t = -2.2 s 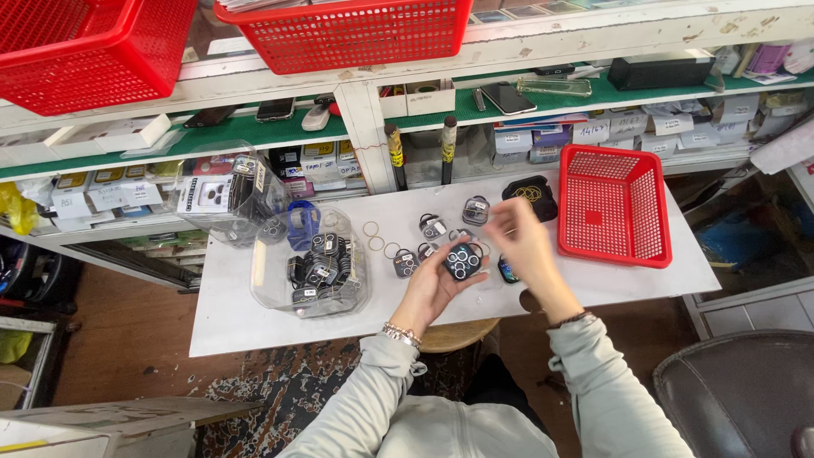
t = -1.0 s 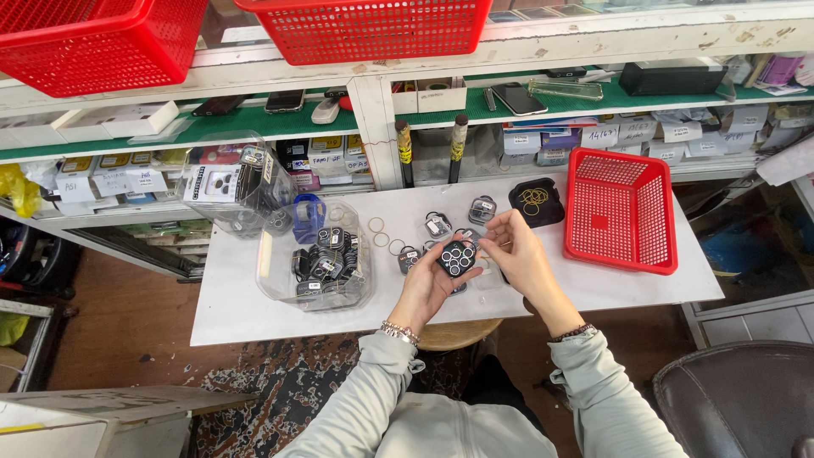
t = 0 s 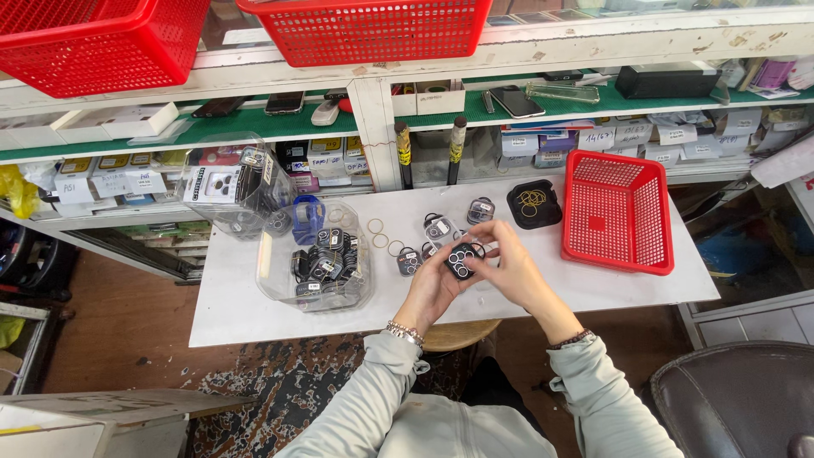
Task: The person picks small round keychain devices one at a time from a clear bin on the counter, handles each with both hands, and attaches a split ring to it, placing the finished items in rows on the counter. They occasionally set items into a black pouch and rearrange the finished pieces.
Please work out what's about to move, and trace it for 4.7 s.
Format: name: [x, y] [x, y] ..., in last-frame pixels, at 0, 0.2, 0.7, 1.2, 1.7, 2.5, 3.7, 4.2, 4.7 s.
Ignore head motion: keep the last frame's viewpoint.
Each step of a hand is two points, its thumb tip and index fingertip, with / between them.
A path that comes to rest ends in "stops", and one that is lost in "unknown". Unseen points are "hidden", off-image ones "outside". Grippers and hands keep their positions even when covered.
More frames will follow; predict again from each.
black lens-ring tray with silver rings: [463, 261] [468, 264] [491, 289] [493, 293] [491, 286] stops
black lens-ring tray with dark insert: [454, 280] [454, 280] [454, 280] [454, 280] [454, 280] [451, 254] [439, 228] stops
clear plastic lid with white label: hidden hidden [447, 279] [447, 279] [447, 279] [448, 254] hidden hidden hidden
black tray with shiny blue insert: [507, 273] [507, 273] [507, 270] [508, 267] [523, 255] [530, 260] stops
left hand: [446, 243]/[471, 238] [451, 244]/[475, 240] [475, 270]/[492, 266] [443, 263]/[446, 268] [435, 280]/[435, 271] [447, 272]/[440, 235] [432, 235]/[429, 221] [442, 237]/[439, 227] [442, 237]/[437, 228]
right hand: [469, 261]/[474, 233] [485, 246]/[489, 232] [490, 270]/[497, 255] [485, 273]/[505, 264] [491, 262]/[510, 252] [463, 258]/[462, 239] [453, 242]/[451, 215] [458, 225]/[455, 211] [458, 221]/[453, 211]

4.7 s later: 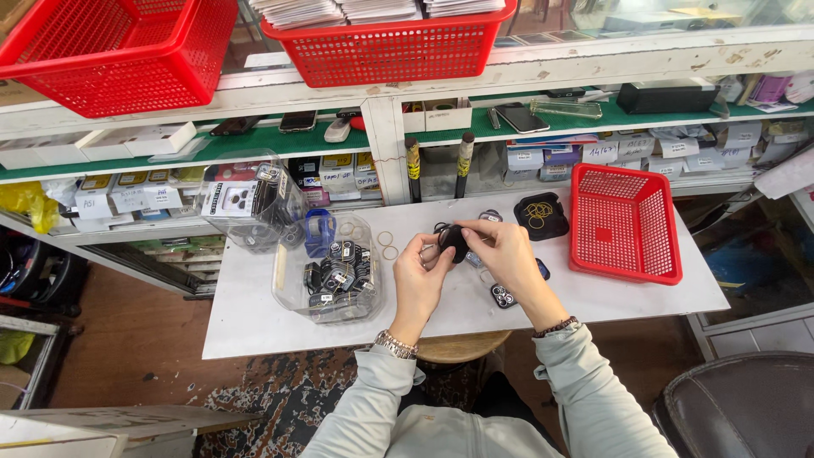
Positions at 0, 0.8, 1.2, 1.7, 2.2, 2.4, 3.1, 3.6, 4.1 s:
left hand: [451, 248]/[446, 240] [444, 240]/[437, 232] [452, 231]/[451, 223] [450, 231]/[452, 225] [450, 233]/[453, 227] [446, 231]/[455, 224] [451, 230]/[450, 221] [450, 222]/[453, 226] [447, 223]/[452, 230]

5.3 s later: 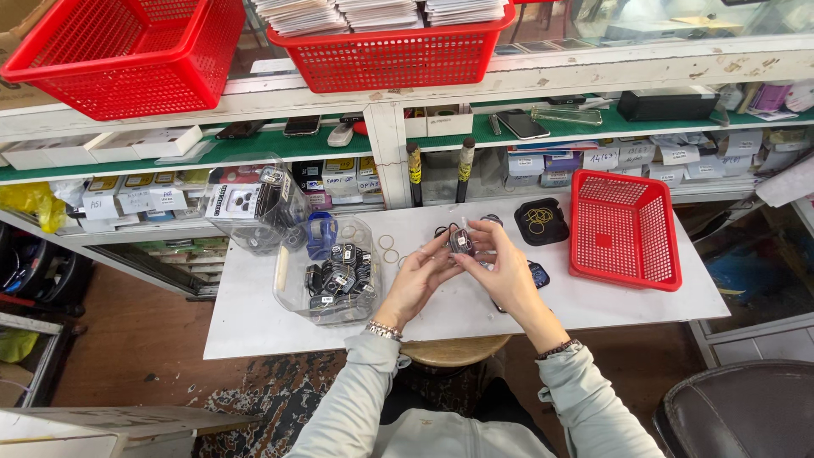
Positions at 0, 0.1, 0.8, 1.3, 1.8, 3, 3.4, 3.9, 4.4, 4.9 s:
black lens-ring tray with dark insert: [459, 242] [461, 243] [462, 247] [459, 254] [450, 257] [463, 259] [452, 260] [438, 287] stops
clear plastic lid with white label: [462, 242] [462, 241] [465, 246] [459, 253] [451, 256] [465, 258] [479, 246] [474, 276] hidden hidden
left hand: [443, 254]/[453, 232] [438, 251]/[450, 238] [449, 254]/[457, 241] [444, 255]/[457, 247] [440, 259]/[452, 255] [450, 265]/[465, 246] [437, 264]/[453, 246] [431, 284]/[442, 270] [435, 295]/[438, 278] [440, 296]/[439, 278]
right hand: [457, 256]/[469, 222] [458, 257]/[468, 220] [456, 267]/[464, 232] [449, 267]/[460, 233] [446, 271]/[448, 237] [459, 273]/[471, 222] [486, 255]/[496, 215] [466, 291]/[470, 263] [438, 298]/[447, 275] [445, 298]/[451, 261]

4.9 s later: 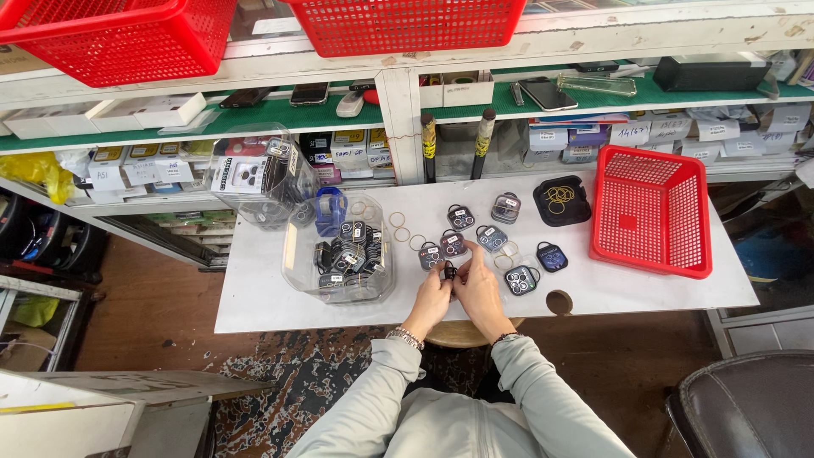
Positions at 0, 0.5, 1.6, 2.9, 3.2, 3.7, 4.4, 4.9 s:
black lens-ring tray with silver rings: [519, 280] [519, 280] [519, 280] [513, 265] [504, 250] [501, 248] [506, 253] [503, 257]
left hand: [451, 276]/[450, 258] [452, 276]/[454, 256] [454, 267]/[453, 256] [495, 261]/[501, 250] [484, 250]/[489, 237] [483, 248]/[486, 234] [487, 252]/[491, 239] [470, 243]/[479, 238]
right hand: [456, 278]/[464, 241] [459, 274]/[473, 240] [479, 261]/[504, 232] [523, 267]/[528, 227] [515, 252]/[528, 207] [516, 255]/[527, 209] [535, 240]/[528, 228] [524, 248]/[528, 227]

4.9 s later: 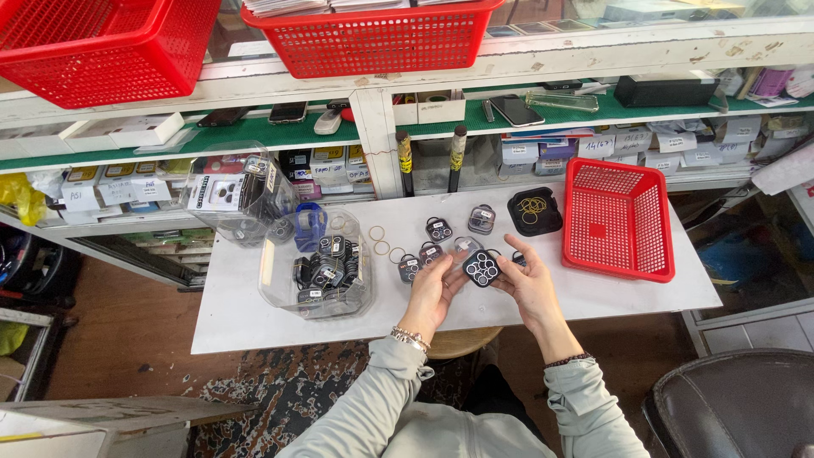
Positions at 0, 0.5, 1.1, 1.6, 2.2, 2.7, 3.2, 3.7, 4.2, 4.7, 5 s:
black lens-ring tray with silver rings: [481, 267] [477, 262] [465, 255] [459, 262] [427, 262] [421, 263] [402, 268] [407, 251] [360, 255] [376, 278] [378, 277]
clear plastic lid with white label: [463, 252] [478, 261] [465, 254] [459, 261] [427, 261] [422, 263] [402, 266] [407, 250] [361, 254] [371, 269] [378, 277]
blue tape dispenser: [309, 226] [309, 226] [309, 226] [309, 226] [309, 226] [309, 226] [309, 226] [309, 226] [309, 226] [311, 220] [337, 222]
left hand: [449, 254]/[459, 249] [465, 280]/[477, 264] [452, 259]/[455, 258] [457, 271]/[452, 261] [425, 259]/[432, 254] [418, 256]/[429, 254] [407, 260]/[407, 249] [414, 240]/[419, 230] [367, 249]/[366, 238] [382, 273]/[377, 262] [384, 274]/[381, 263]
right hand: [502, 258]/[505, 237] [500, 251]/[495, 233] [482, 262]/[492, 229] [475, 266]/[484, 234] [478, 244]/[476, 237] [494, 261]/[492, 261] [470, 281]/[476, 283] [422, 235]/[424, 243] [360, 233]/[350, 236] [332, 242]/[294, 242] [354, 248]/[331, 237]

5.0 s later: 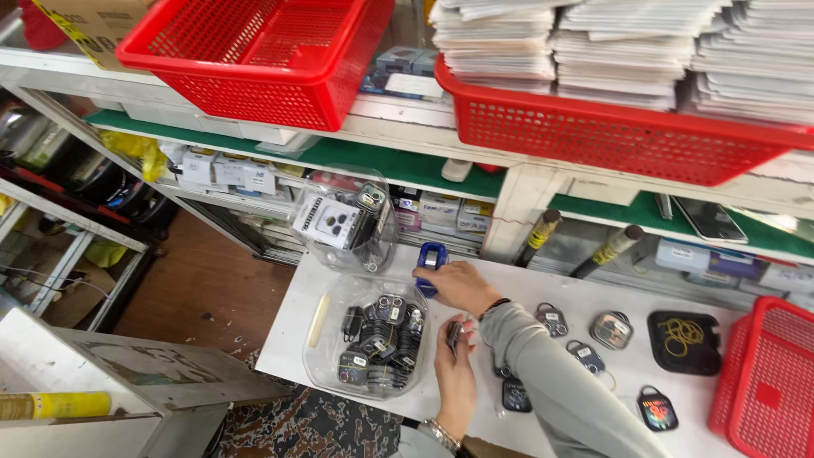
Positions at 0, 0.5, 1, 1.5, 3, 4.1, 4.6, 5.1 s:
black lens-ring tray with silver rings: [454, 336] [455, 302] [472, 299] [474, 298] [497, 303] [564, 354] stops
clear plastic lid with white label: [454, 335] [455, 301] hidden hidden [497, 301] [566, 353] stops
blue tape dispenser: [430, 267] [489, 285] [488, 280] stops
left hand: [462, 335]/[461, 319] [474, 297]/[472, 283] [493, 301]/[484, 288] [491, 299]/[484, 292] [498, 294]/[507, 289] [577, 364]/[580, 333] [578, 366]/[575, 339] [579, 364]/[565, 344]
right hand: [436, 292]/[415, 274] [499, 286]/[504, 276] [482, 276]/[499, 283] [494, 281]/[501, 292] [547, 316]/[541, 317] [596, 371]/[601, 370] [604, 372]/[608, 361] [582, 392]/[595, 361]

